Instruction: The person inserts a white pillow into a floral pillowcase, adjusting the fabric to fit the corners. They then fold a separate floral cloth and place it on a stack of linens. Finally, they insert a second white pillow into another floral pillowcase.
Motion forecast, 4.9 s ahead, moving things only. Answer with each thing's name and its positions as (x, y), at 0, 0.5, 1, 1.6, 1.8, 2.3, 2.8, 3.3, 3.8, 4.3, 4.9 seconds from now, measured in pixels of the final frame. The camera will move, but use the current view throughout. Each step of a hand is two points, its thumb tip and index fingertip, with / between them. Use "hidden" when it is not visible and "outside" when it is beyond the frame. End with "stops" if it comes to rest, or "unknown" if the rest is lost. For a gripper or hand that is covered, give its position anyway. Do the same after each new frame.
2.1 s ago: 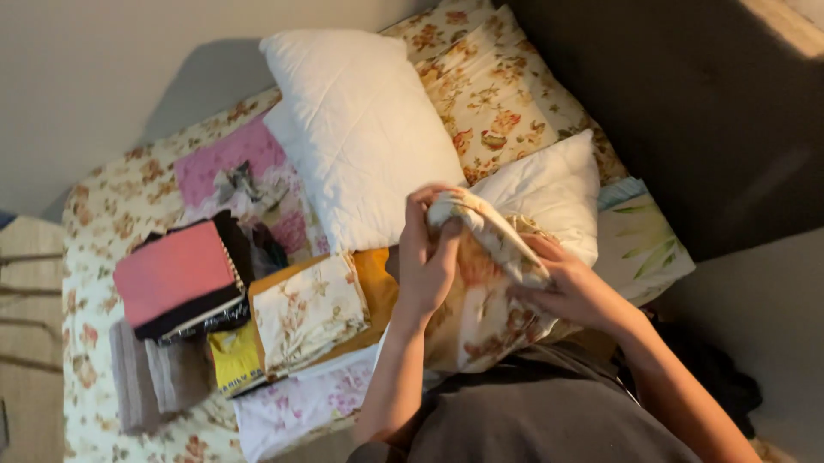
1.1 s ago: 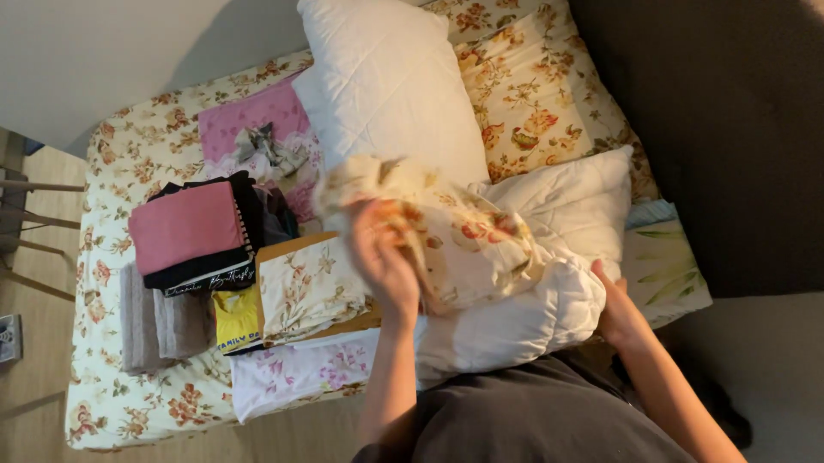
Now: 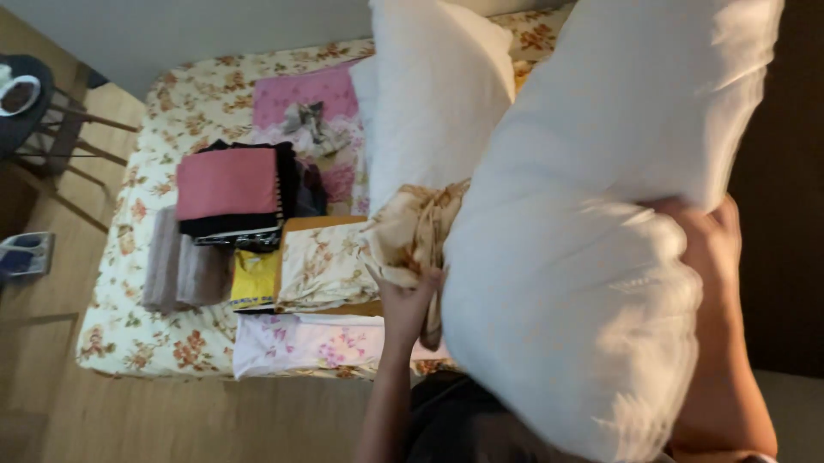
floral pillowcase: (415, 234) (363, 128) (436, 131) (432, 142) (437, 135) (414, 132) (401, 147) (505, 236) (574, 275) (567, 274) (603, 306)
white quilted pillow: (599, 219) (584, 94) (497, 90) (496, 97) (497, 92) (466, 92) (462, 111) stops
left hand: (434, 272)/(401, 247) (447, 143)/(411, 108) (466, 147)/(431, 139) (452, 156)/(401, 144) (445, 148)/(413, 135) (428, 146)/(390, 136) (435, 170)/(420, 151) (457, 221)/(423, 172) (432, 243)/(414, 209) (493, 268)/(487, 226) (544, 278)/(543, 274)
right hand: (675, 209)/(675, 187) (614, 97)/(617, 87) (539, 149)/(563, 142) (523, 166)/(556, 151) (530, 154)/(546, 143) (528, 143)/(540, 132) (478, 198)/(493, 166) (605, 232)/(596, 248) (807, 240)/(784, 263) (700, 237)/(680, 244) (654, 241)/(654, 248)

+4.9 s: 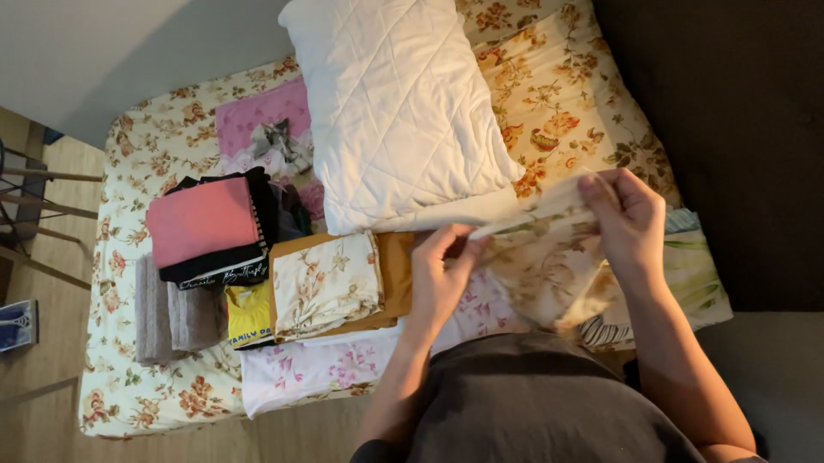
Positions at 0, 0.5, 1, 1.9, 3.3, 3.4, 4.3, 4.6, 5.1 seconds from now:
floral pillowcase: (547, 255) (529, 233) (518, 240) (507, 242) (456, 259) (458, 262) (507, 267) stops
left hand: (488, 241)/(486, 237) (499, 228)/(498, 227) (500, 236)/(493, 229) (500, 239)/(496, 246) (338, 221)/(349, 217) (338, 225)/(348, 218) (456, 222)/(468, 227) (494, 239)/(495, 245) (505, 254)/(495, 226)
right hand: (580, 181)/(583, 189) (486, 276)/(510, 246) (541, 220)/(537, 220) (524, 245)/(530, 245) (568, 258)/(569, 222) (570, 248)/(575, 242) (544, 266)/(548, 255) (533, 259)/(542, 244) (518, 275)/(526, 277)

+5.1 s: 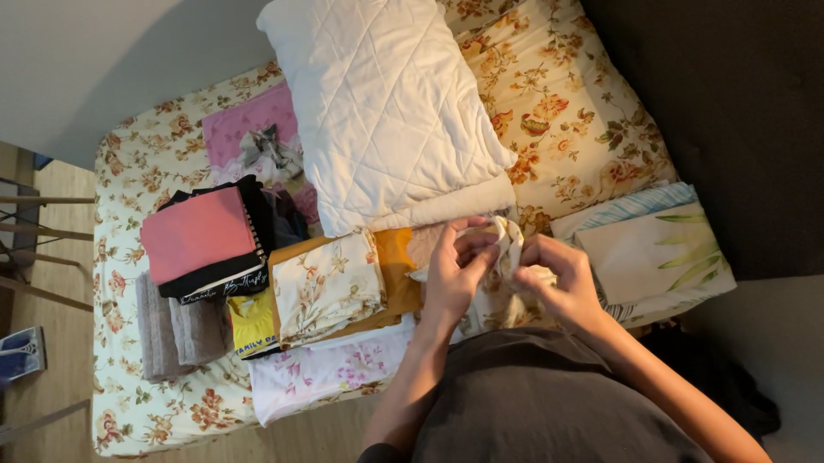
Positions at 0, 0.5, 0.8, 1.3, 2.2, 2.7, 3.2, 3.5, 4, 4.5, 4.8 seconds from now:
floral pillowcase: (505, 264) (504, 255) (498, 251) (510, 260) (497, 271) (491, 271) (460, 258) (436, 261) (464, 238) (477, 228) (489, 254)
left hand: (498, 250)/(485, 222) (472, 246)/(493, 245) (505, 243)/(484, 253) (505, 252)/(495, 255) (462, 239)/(464, 244) (401, 233)/(401, 226) (363, 228)/(343, 221) (321, 229)/(312, 238) (300, 235)/(299, 223) (333, 204)/(268, 200) (419, 240)/(399, 262)
right hand: (512, 272)/(520, 273) (527, 239)/(524, 243) (524, 242)/(520, 252) (523, 249)/(526, 234) (505, 287)/(521, 276) (574, 234)/(581, 233) (533, 251)/(529, 222) (543, 236)/(545, 214) (635, 168)/(643, 162) (699, 135)/(740, 115) (563, 225)/(564, 210)

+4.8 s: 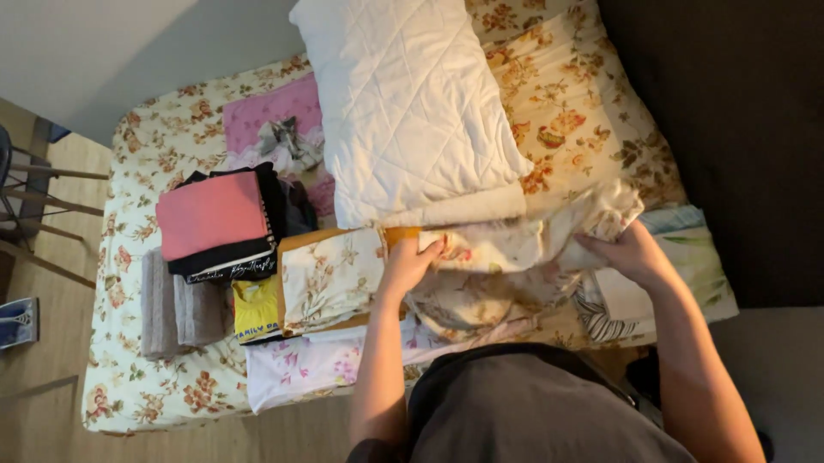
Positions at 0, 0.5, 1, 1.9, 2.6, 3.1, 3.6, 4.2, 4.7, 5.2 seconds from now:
floral pillowcase: (509, 264) (504, 245) (518, 245) (510, 255) (504, 238) (510, 210) (521, 223) (505, 248) (513, 245) (539, 220)
left hand: (440, 243)/(417, 263) (405, 243)/(410, 260) (376, 245)/(375, 222) (354, 240)/(361, 237) (364, 241)/(369, 239) (350, 226)/(350, 225) (317, 222)/(298, 209) (320, 229)/(317, 220) (397, 241)/(368, 215) (498, 240)/(471, 205)
right hand: (585, 242)/(587, 227) (621, 219)/(617, 229) (709, 178)/(694, 202) (660, 188)/(654, 174) (658, 187)/(658, 176) (721, 160)/(705, 156) (750, 171)/(785, 129) (692, 163)/(693, 165) (666, 189)/(676, 171) (610, 212)/(630, 205)

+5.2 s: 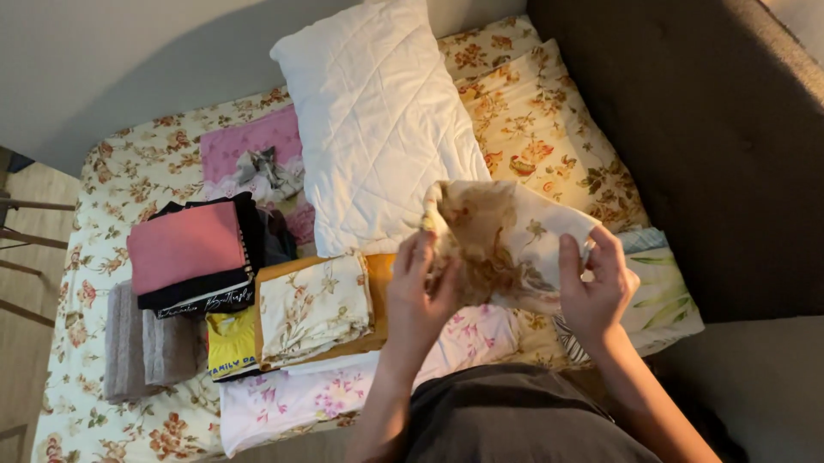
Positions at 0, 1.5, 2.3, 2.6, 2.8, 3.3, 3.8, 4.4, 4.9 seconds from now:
floral pillowcase: (505, 244) (504, 267) (503, 257) (497, 255) (496, 268) (485, 279) (481, 276) (497, 266) (514, 267)
left hand: (467, 264)/(440, 231) (507, 284)/(498, 253) (443, 275)/(423, 271) (439, 260)/(419, 246) (460, 275)/(451, 259) (443, 280)/(437, 270) (437, 262)/(439, 265) (444, 246)/(417, 253) (479, 279)/(434, 229)
right hand: (569, 236)/(586, 229) (537, 256)/(543, 249) (582, 232)/(588, 199) (548, 236)/(586, 194) (542, 254)/(537, 239) (526, 281)/(530, 280) (528, 261)/(538, 248) (524, 271)/(557, 202) (554, 245)/(575, 198)

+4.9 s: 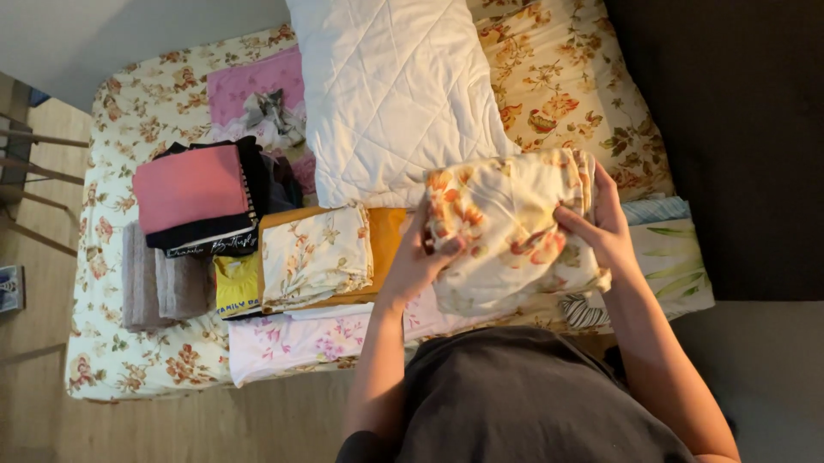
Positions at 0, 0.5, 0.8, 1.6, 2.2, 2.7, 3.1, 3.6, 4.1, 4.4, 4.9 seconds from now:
floral pillowcase: (512, 229) (510, 235) (474, 255) (324, 252) (301, 253) stops
left hand: (472, 238)/(433, 184) (451, 230)/(404, 199) (436, 269)/(428, 236) (294, 269)/(286, 253) (292, 244)/(285, 224) (302, 248)/(293, 232) (326, 253)/(317, 229) (334, 262)/(321, 238) (406, 256)/(411, 237) (486, 244)/(492, 226) (527, 191)/(529, 183)
right hand: (558, 207)/(589, 157) (572, 198)/(553, 180) (506, 256)/(505, 215) (365, 268)/(367, 253) (321, 252)/(312, 236) (346, 250)/(357, 223) (330, 261)/(323, 231) (348, 267)/(359, 236) (421, 260)/(422, 250) (485, 258)/(488, 252) (560, 207)/(560, 205)

